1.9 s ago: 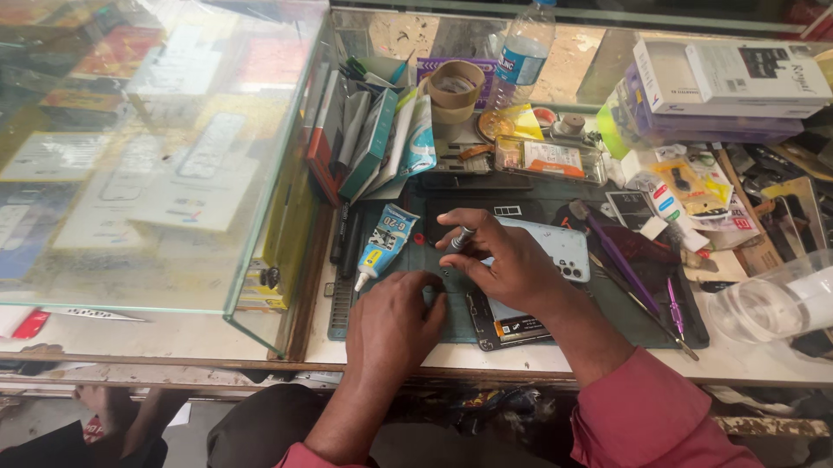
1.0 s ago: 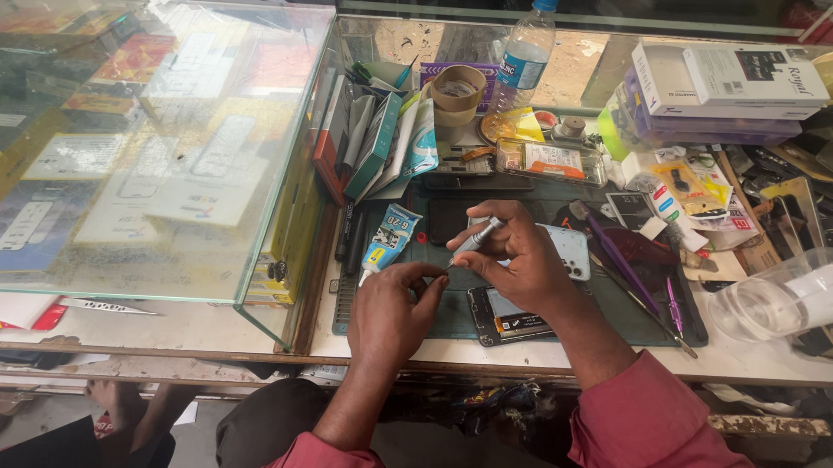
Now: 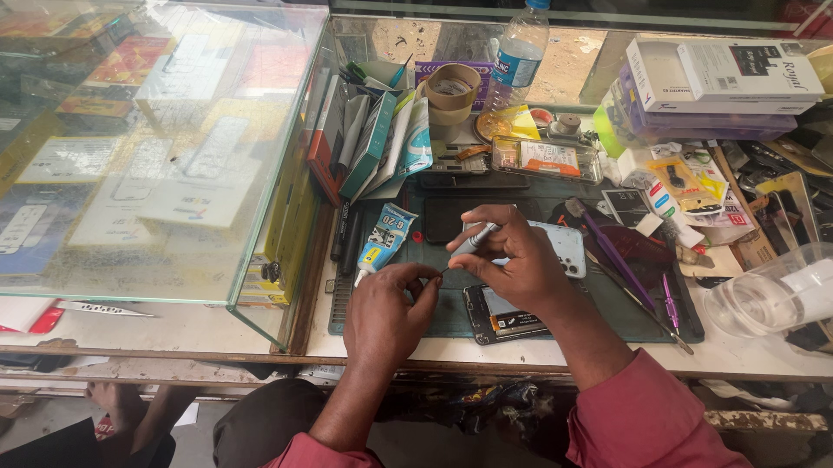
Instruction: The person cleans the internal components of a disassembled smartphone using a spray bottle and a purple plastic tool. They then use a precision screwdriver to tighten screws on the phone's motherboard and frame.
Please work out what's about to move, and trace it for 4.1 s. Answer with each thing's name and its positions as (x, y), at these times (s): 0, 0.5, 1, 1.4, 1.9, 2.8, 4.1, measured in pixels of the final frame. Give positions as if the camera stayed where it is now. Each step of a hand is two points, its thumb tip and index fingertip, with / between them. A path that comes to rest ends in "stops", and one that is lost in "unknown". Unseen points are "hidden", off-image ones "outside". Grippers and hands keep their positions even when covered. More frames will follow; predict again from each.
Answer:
silver precision screwdriver: (472, 242) (482, 237) (509, 253) (491, 261) (496, 255) (498, 258) (500, 263)
left hand: (435, 285)/(436, 277) (435, 284)/(434, 278) (458, 320)/(458, 312) (459, 324)/(459, 313) (455, 311)/(455, 303) (454, 303)/(450, 295) (457, 300)/(447, 299)
right hand: (459, 263)/(468, 213) (472, 256)/(481, 202) (494, 274)/(502, 219) (478, 280)/(482, 231) (485, 271)/(494, 219) (490, 271)/(502, 227) (494, 271)/(520, 243)

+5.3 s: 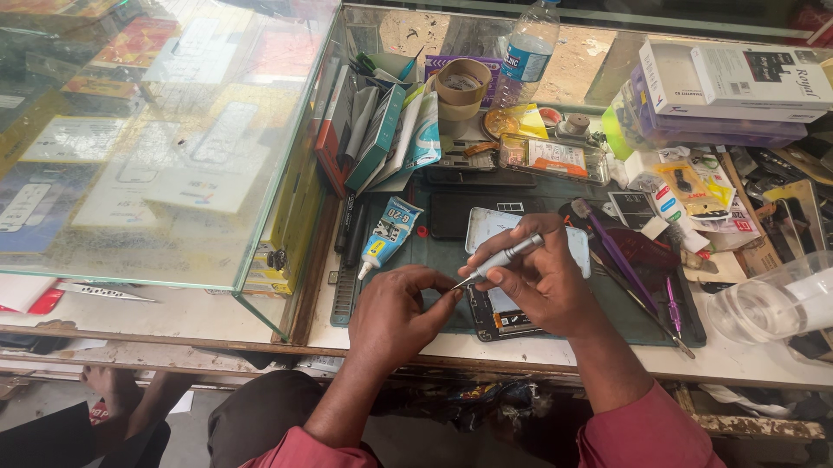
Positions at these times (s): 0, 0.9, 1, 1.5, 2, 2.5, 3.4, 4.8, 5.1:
silver precision screwdriver: (502, 259) (492, 255) (491, 255) (490, 255) (483, 253) (487, 259) (486, 257) (505, 254) (506, 253)
left hand: (456, 297)/(450, 291) (464, 328)/(463, 321) (463, 329)/(463, 320) (462, 328)/(462, 318) (462, 329)/(463, 317) (460, 330)/(461, 321) (461, 328)/(461, 319) (456, 295)/(458, 288) (450, 290)/(458, 290)
right hand: (496, 270)/(515, 231) (476, 276)/(486, 224) (474, 278)/(483, 227) (471, 274)/(475, 223) (473, 274)/(471, 221) (468, 276)/(473, 226) (465, 277)/(475, 222) (495, 272)/(514, 214) (492, 273)/(513, 218)

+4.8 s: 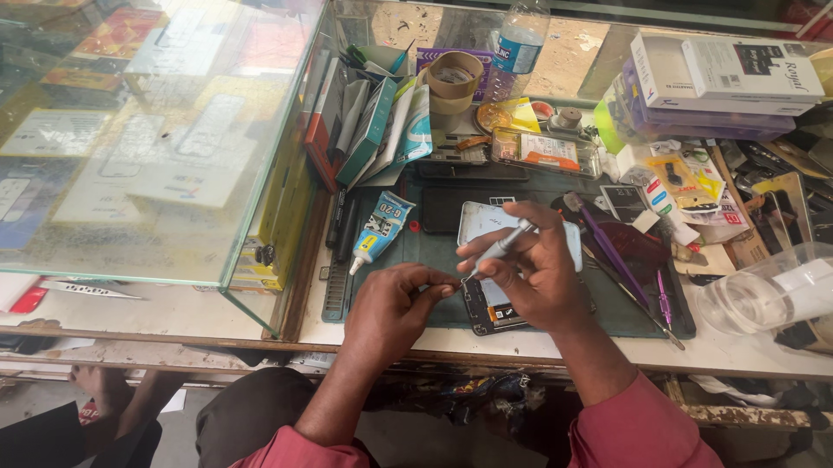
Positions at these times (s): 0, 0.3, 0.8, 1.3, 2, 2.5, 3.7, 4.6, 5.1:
left hand: (449, 290)/(451, 283) (443, 286)/(451, 285) (455, 295)/(450, 291) (445, 292)/(453, 290) (446, 294)/(452, 294) (446, 294)/(450, 293) (464, 320)/(465, 312) stops
right hand: (488, 267)/(507, 208) (485, 268)/(506, 212) (485, 270)/(504, 215) (485, 273)/(502, 216) (480, 275)/(495, 217) (476, 280)/(492, 222) (476, 261)/(489, 213) (485, 272)/(499, 225) (479, 277)/(493, 231)

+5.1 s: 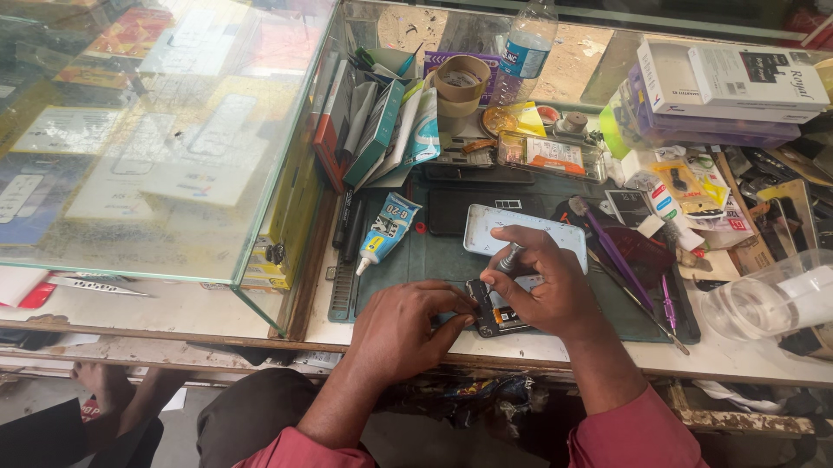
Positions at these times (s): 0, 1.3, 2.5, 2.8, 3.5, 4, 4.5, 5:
silver precision screwdriver: (506, 261) (512, 261) (510, 262) (512, 261) (509, 261) (509, 261) (502, 267) (496, 281)
left hand: (468, 322)/(471, 313) (470, 311)/(465, 303) (462, 300)/(460, 294) (457, 298)/(459, 294) (456, 297)/(458, 294) (453, 300)/(458, 296) (456, 308)/(459, 298) (459, 315)/(458, 305)
right hand: (486, 278)/(501, 232) (499, 276)/(513, 224) (504, 277)/(518, 222) (506, 275)/(520, 220) (504, 278)/(516, 224) (504, 276)/(517, 222) (489, 289)/(498, 238) (480, 306)/(486, 254)

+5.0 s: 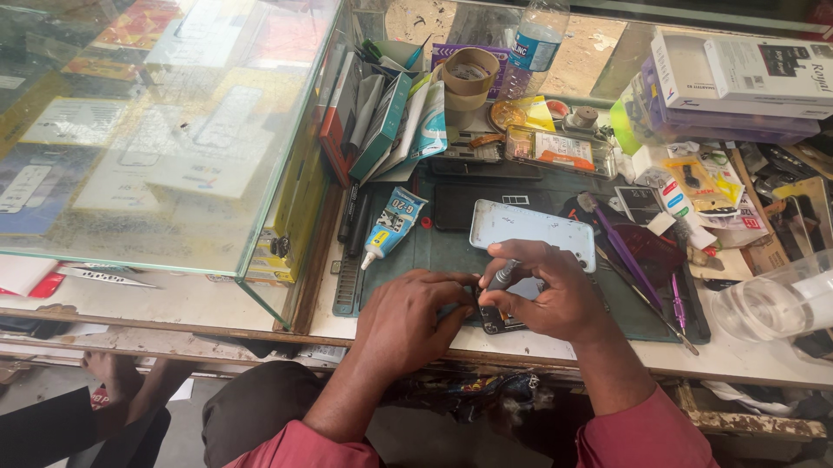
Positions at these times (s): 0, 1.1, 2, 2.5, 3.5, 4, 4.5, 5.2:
silver precision screwdriver: (502, 277) (506, 278) (504, 278) (500, 275) (497, 275) (537, 249) (528, 259) (512, 266)
left hand: (465, 311)/(464, 300) (465, 310)/(461, 301) (465, 309)/(462, 299) (465, 309)/(461, 297) (465, 309)/(461, 299) (467, 308)/(465, 300) (460, 289)/(462, 288) (451, 279)/(451, 296)
right hand: (485, 302)/(492, 250) (489, 303)/(497, 248) (484, 306)/(492, 245) (492, 303)/(492, 247) (487, 305)/(486, 244) (514, 269)/(547, 207) (506, 283)/(538, 217) (493, 284)/(528, 245)

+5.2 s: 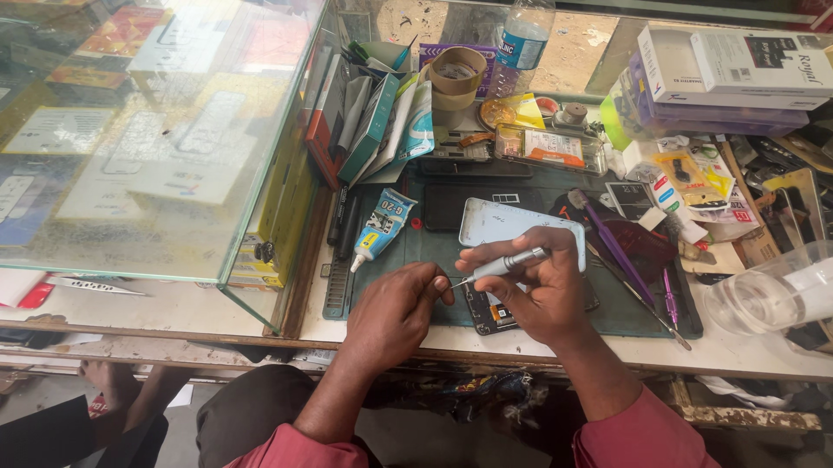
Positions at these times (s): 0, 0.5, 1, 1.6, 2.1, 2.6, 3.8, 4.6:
left hand: (442, 279)/(442, 297) (442, 281)/(441, 297) (433, 265)/(434, 285) (426, 258)/(440, 271) (486, 341)/(457, 263) (488, 349)/(458, 275) stops
right hand: (484, 284)/(518, 243) (483, 284)/(513, 251) (480, 282)/(508, 256) (486, 275)/(518, 250) (493, 269)/(509, 220) (486, 272)/(497, 227) (488, 273)/(500, 229) (486, 288)/(494, 231)

